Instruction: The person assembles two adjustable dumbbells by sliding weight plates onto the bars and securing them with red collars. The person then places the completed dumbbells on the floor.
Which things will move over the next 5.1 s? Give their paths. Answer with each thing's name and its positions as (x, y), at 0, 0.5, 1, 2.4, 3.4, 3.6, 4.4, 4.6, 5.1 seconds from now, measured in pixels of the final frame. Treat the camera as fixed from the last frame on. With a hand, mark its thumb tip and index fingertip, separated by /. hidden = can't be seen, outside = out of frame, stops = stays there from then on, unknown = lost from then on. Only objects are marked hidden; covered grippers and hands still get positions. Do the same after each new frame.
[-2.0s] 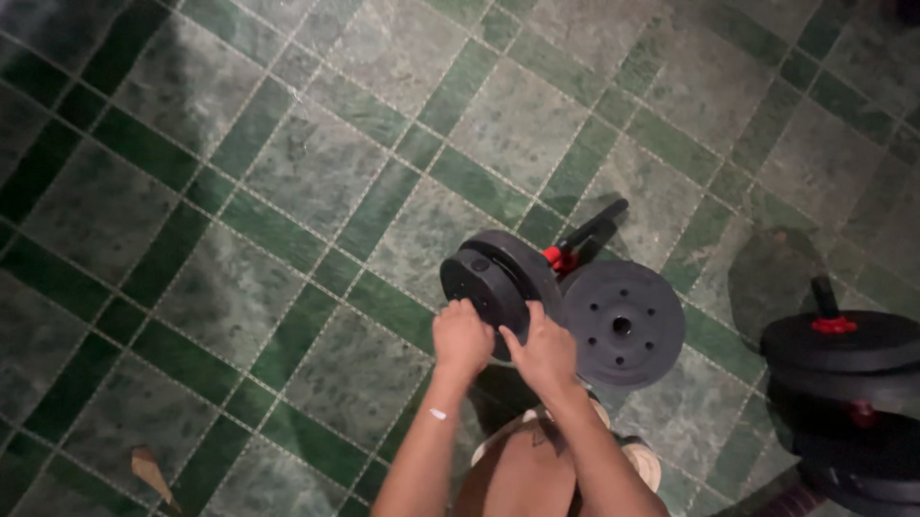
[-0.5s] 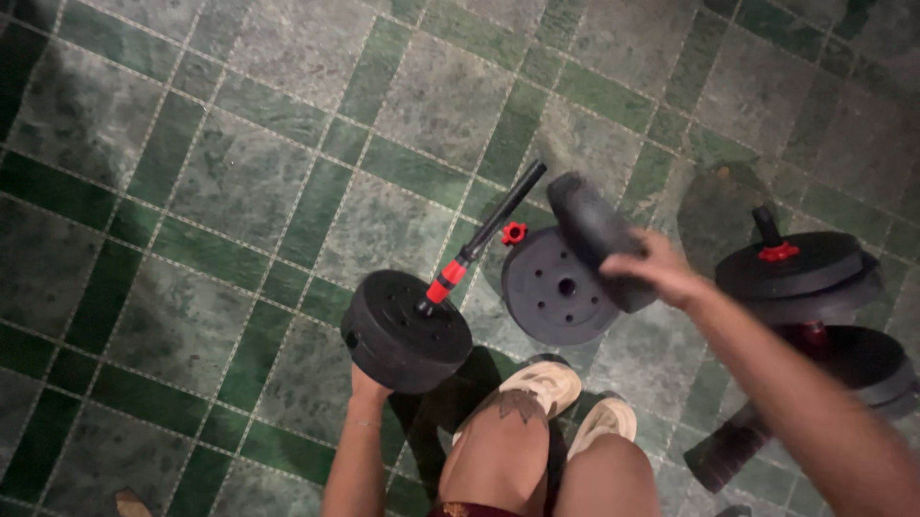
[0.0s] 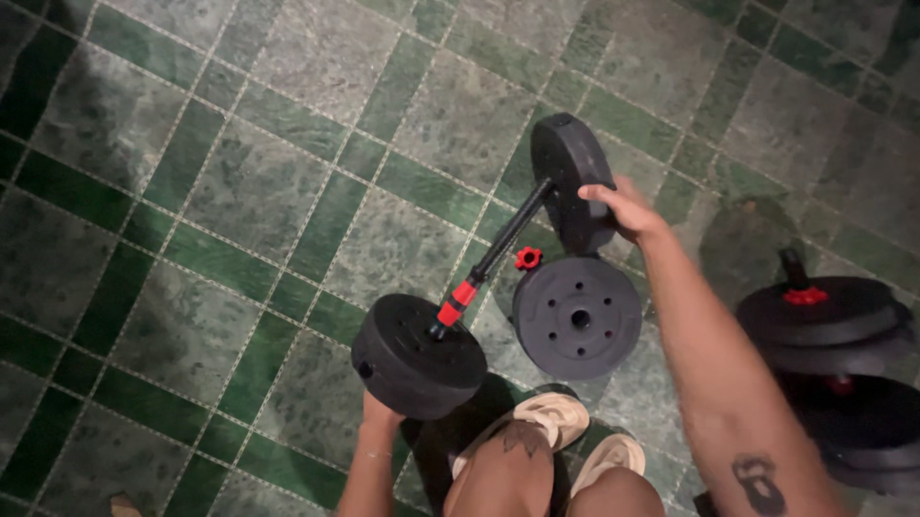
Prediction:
dumbbell bar with red grip and black plates: (459, 302) (466, 309) (466, 300) (434, 271) (442, 274) (439, 270) (440, 275) stops
large black weight plate: (572, 184) (577, 180) (577, 175) (469, 226) (483, 240) (481, 238) (481, 243) (486, 243) (481, 251)
large black weight plate: (578, 317) (578, 317) (578, 317) (578, 317) (584, 312) (589, 312) (620, 192) (591, 188) (562, 191)
left hand: (417, 382)/(402, 352) (418, 387)/(406, 354) (423, 373)/(413, 342) (376, 337)/(362, 328) (406, 293)/(339, 275) (399, 290)/(346, 269) (396, 296)/(348, 274) stops
right hand: (588, 194)/(581, 187) (590, 188)/(607, 158) (592, 187)/(608, 157) (478, 256)/(498, 212) (553, 371)/(577, 311) (562, 373)/(582, 309) (636, 218)/(656, 176) (603, 211)/(621, 169) (579, 209)/(584, 183)

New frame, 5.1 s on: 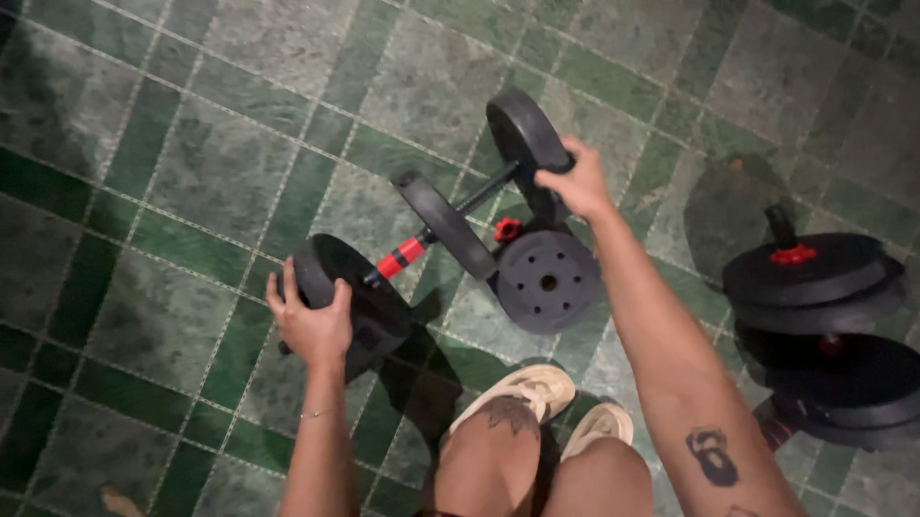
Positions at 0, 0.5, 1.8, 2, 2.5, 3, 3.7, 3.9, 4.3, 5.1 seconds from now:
dumbbell bar with red grip and black plates: (401, 257) (395, 252) (396, 245) (396, 245) (396, 245) (396, 245) (387, 237) (386, 237) (382, 233) (384, 245)
large black weight plate: (444, 224) (431, 211) (433, 204) stops
large black weight plate: (528, 155) (455, 191) stops
small black weight plate: (548, 281) (548, 281) (550, 287) (533, 306) (407, 466) (283, 409) (275, 324) (288, 315) (295, 295) (290, 307)
left hand: (342, 278)/(289, 255) (330, 273)/(283, 260) (297, 305)/(243, 302) (353, 360)/(311, 350) outside/(410, 469) (280, 419)/(279, 413) (290, 332)/(258, 329) (292, 322)/(275, 316) (292, 317)/(291, 300) (432, 383)/(421, 355)
right hand: (541, 174)/(546, 145) (467, 186)/(457, 155) (537, 349)/(543, 296) (535, 359)/(551, 302) (397, 503)/(419, 435) (329, 382)/(327, 312) (319, 346)/(317, 280) (301, 349)/(311, 280) (290, 354)/(309, 279) (496, 311)/(525, 273)

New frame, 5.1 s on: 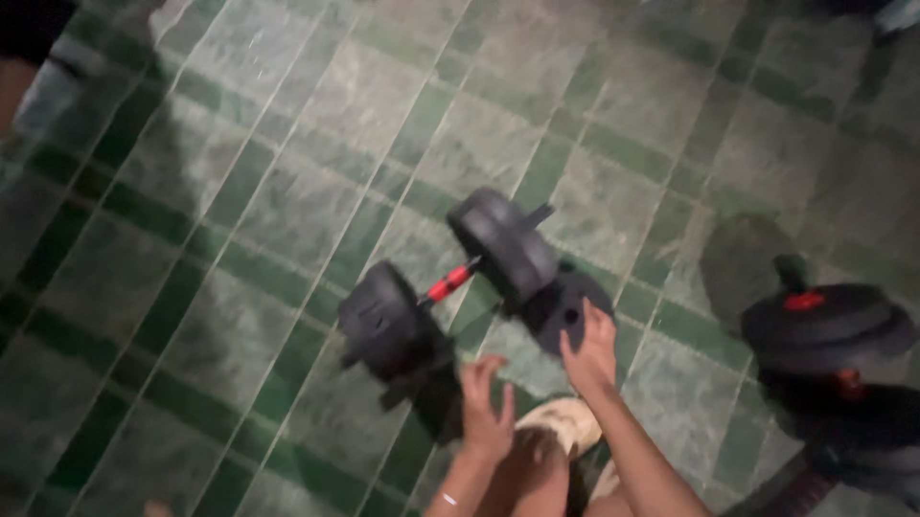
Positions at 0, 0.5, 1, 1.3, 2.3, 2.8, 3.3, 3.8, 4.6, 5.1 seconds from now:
dumbbell bar with red grip and black plates: (448, 283) (448, 283) (448, 283) (448, 283) (470, 301) (468, 297) (484, 301) (481, 297) (500, 312) (539, 437)
large black weight plate: (492, 251) (492, 251) (492, 251) (492, 251) (514, 265) (512, 260) (516, 267) (515, 262) (546, 279) (601, 430)
large black weight plate: (513, 237) (513, 237) (513, 237) (513, 237) (540, 246) (539, 241) (530, 246) (531, 245) (571, 260) (641, 423)
small black weight plate: (367, 330) (367, 330) (367, 330) (367, 330) (378, 348) (377, 349) (395, 352) (391, 343) (402, 369) (430, 463)
small black weight plate: (571, 313) (580, 306) (604, 341) (624, 305) (582, 208) (561, 223) (537, 230) (541, 235) (590, 250) (671, 420)
left hand: (508, 386)/(500, 358) (569, 326)/(540, 308) (606, 337)/(585, 329) (648, 300)/(621, 285) (434, 333)/(378, 306) (438, 334)/(378, 305) (449, 340)/(387, 315) (445, 346)/(379, 319) (391, 386)/(390, 384) (440, 449)/(431, 453)
right hand: (560, 333)/(588, 298) (594, 307)/(633, 283) (600, 380)/(623, 320) (629, 333)/(641, 310) (589, 219)/(599, 199) (570, 241)/(577, 217) (518, 292)/(554, 213) (519, 300)/(562, 230) (589, 262)/(595, 252) (659, 413)/(673, 416)

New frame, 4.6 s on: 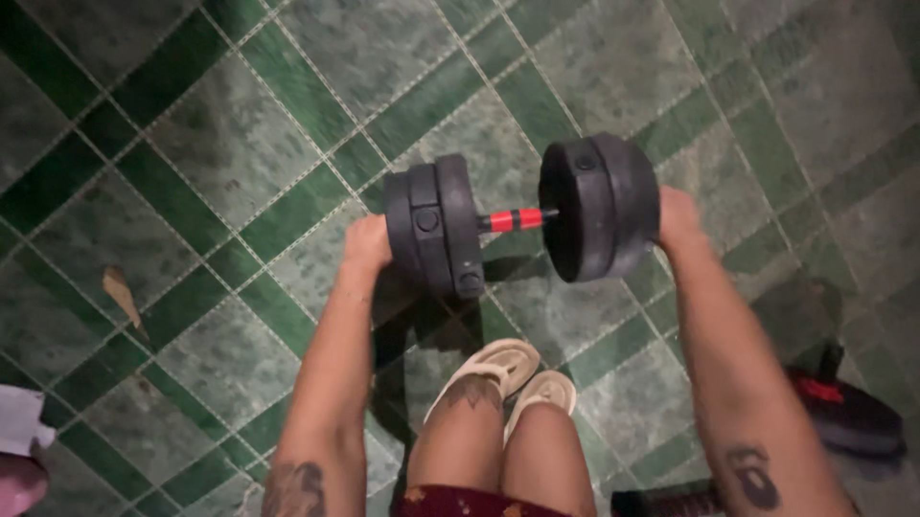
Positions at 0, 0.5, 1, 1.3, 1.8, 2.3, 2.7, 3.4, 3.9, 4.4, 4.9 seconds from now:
dumbbell bar with red grip and black plates: (515, 220) (511, 346) (571, 397) (624, 387) (619, 401) (751, 435) (763, 429) (786, 436) (811, 446) (832, 454) (836, 457)
large black weight plate: (576, 210) (560, 363) (596, 439) (632, 431) (605, 448) (710, 472) (731, 466) (757, 475) (780, 482) (794, 488) (795, 483)
large black weight plate: (614, 204) (595, 373) (618, 463) (646, 463) (619, 481) (724, 507) (744, 501) (767, 512) (786, 515) outside (792, 508)
small black weight plate: (401, 230) (410, 327) (532, 323) (630, 297) (662, 315) (849, 376) (867, 373) (910, 392) outside outside outside
small black weight plate: (641, 204) (618, 381) (637, 488) (662, 493) (628, 508) outside outside outside outside outside outside
black dumbbell with red collar: (827, 457) (827, 457) (827, 457) (827, 457) (827, 457) (808, 504) (792, 501) (810, 501) (809, 497) (809, 493) (861, 515)
left hand: (388, 244)/(387, 242) (411, 317)/(401, 316) (508, 295)/(507, 294) (611, 272)/(601, 272) (640, 269)/(644, 269) (718, 401)/(769, 339) (735, 389)/(779, 325) (775, 385)/(809, 317) (775, 385)/(802, 314) (778, 383)/(800, 313) (767, 384)/(802, 319)
right hand: (633, 216)/(644, 209) (613, 373)/(622, 379) (625, 474)/(628, 479) (641, 487)/(645, 491) (615, 504)/(625, 501) (756, 474)/(786, 482) (742, 472)/(783, 473) (765, 461)/(789, 460) (744, 456)/(787, 463) (752, 453)/(783, 458) (775, 465)/(816, 478)

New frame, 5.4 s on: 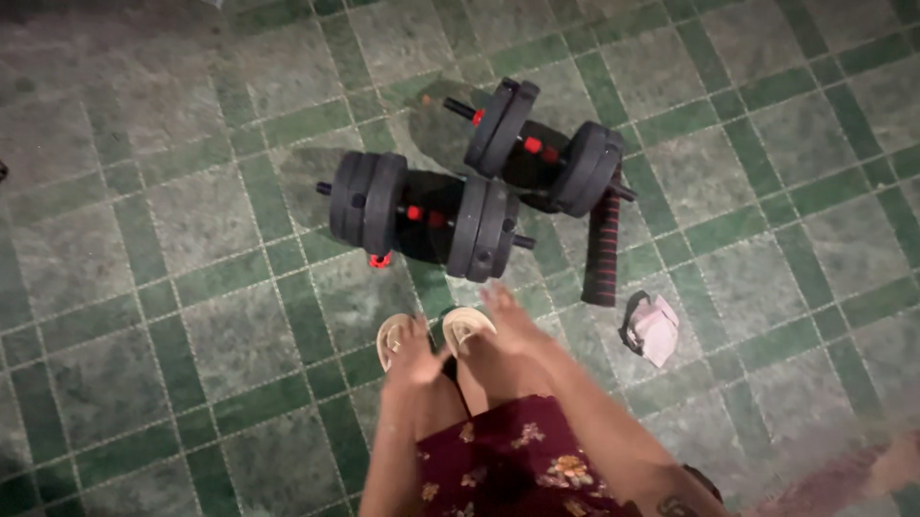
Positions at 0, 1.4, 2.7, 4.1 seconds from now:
left hand: (455, 342)/(421, 308) (464, 307)/(422, 253) (456, 302)/(412, 252) (447, 335)/(418, 293)
right hand: (482, 329)/(487, 287) (485, 276)/(521, 216) (487, 265)/(522, 206) (560, 186)/(567, 119)

